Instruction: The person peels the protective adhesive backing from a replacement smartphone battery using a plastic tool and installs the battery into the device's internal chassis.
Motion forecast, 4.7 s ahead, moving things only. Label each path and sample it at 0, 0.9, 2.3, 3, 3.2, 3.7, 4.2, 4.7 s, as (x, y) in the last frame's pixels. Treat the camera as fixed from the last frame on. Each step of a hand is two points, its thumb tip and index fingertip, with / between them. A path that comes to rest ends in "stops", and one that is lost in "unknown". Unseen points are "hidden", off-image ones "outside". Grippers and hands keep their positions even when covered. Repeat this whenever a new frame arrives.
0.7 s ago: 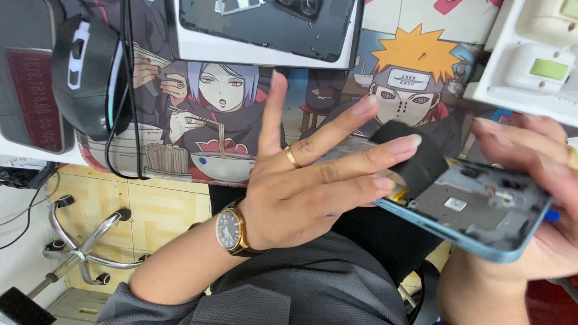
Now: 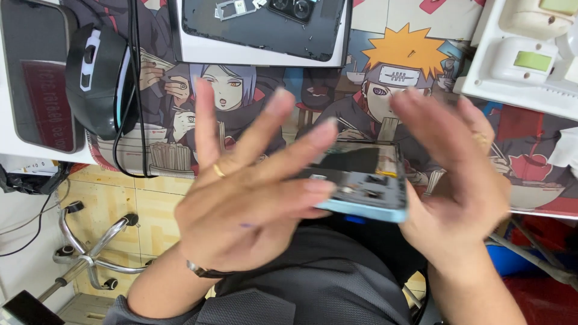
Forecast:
blue smartphone chassis: (348, 179) (349, 162) (404, 133) (289, 130) (284, 133) (344, 145) (332, 142) (268, 153)
black phone screen panel with blue tab: hidden hidden hidden (304, 151) (298, 145) (314, 138) (330, 132) (346, 125)
left hand: (329, 197)/(337, 184) (314, 167)/(312, 165) (352, 230)/(387, 84) (300, 185)/(355, 119) (293, 193)/(296, 99) (312, 204)/(328, 71) (280, 223)/(295, 96) (262, 236)/(291, 97)
right hand: (390, 177)/(408, 134) (403, 174)/(407, 158) (403, 186)/(397, 186) (362, 181)/(343, 190) (361, 175)/(340, 178) (368, 176)/(354, 190) (353, 189)/(347, 177) (339, 184)/(327, 201)

